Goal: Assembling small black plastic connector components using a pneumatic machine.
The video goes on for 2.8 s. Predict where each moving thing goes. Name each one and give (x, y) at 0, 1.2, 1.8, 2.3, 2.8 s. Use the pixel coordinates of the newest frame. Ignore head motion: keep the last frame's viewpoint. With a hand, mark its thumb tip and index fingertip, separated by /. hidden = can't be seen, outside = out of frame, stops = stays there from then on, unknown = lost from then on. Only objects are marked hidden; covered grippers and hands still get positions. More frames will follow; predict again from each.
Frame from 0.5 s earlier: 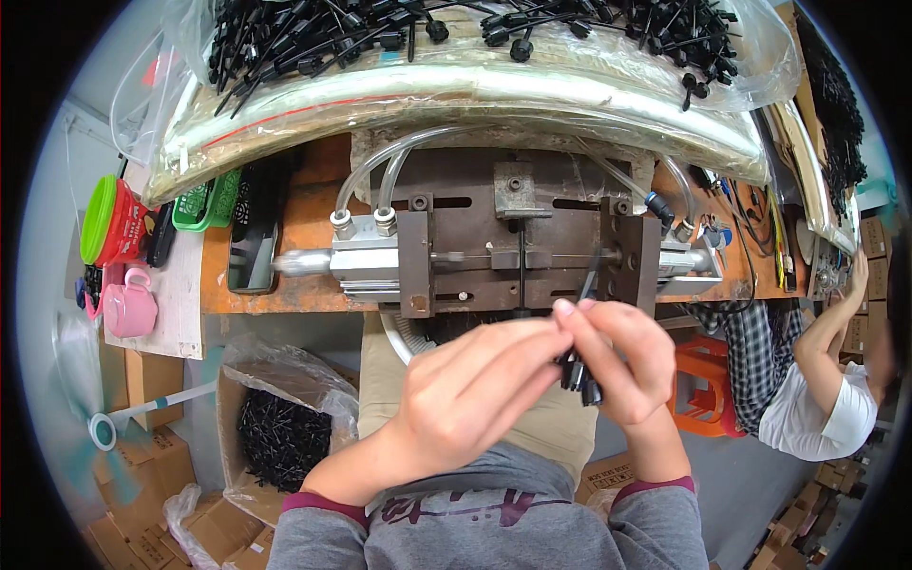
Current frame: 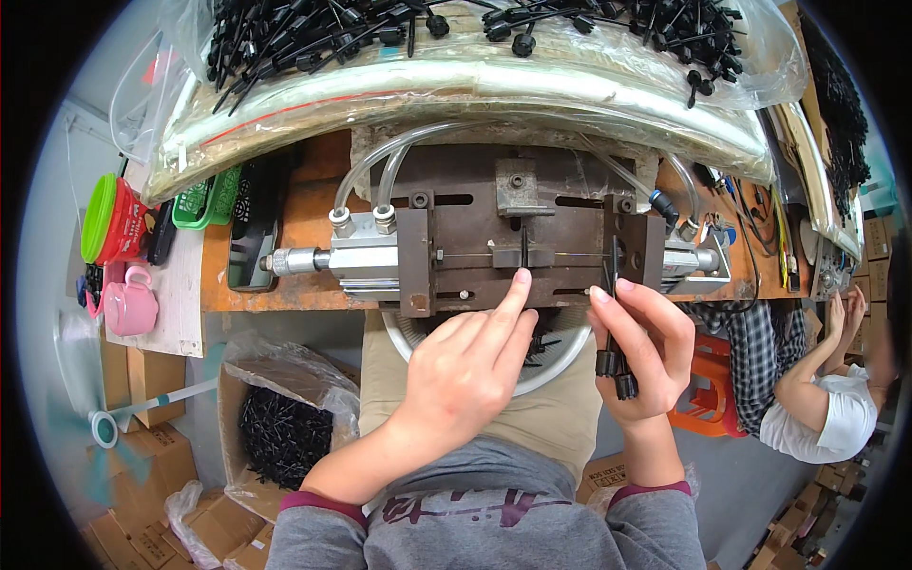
black plastic connector pin: (610, 325) (524, 250) (526, 240) hidden hidden
black plastic connector pin: (621, 349) (620, 350) (588, 294) (525, 238) (511, 244)
left hand: (520, 343)/(529, 313) (514, 345)/(521, 316) (514, 339)/(522, 302) (492, 425)/(497, 409) (471, 400)/(469, 363)
right hand: (587, 317)/(595, 290) (558, 363)/(607, 294) (564, 348)/(583, 326) (531, 337)/(528, 308) (510, 338)/(516, 318)

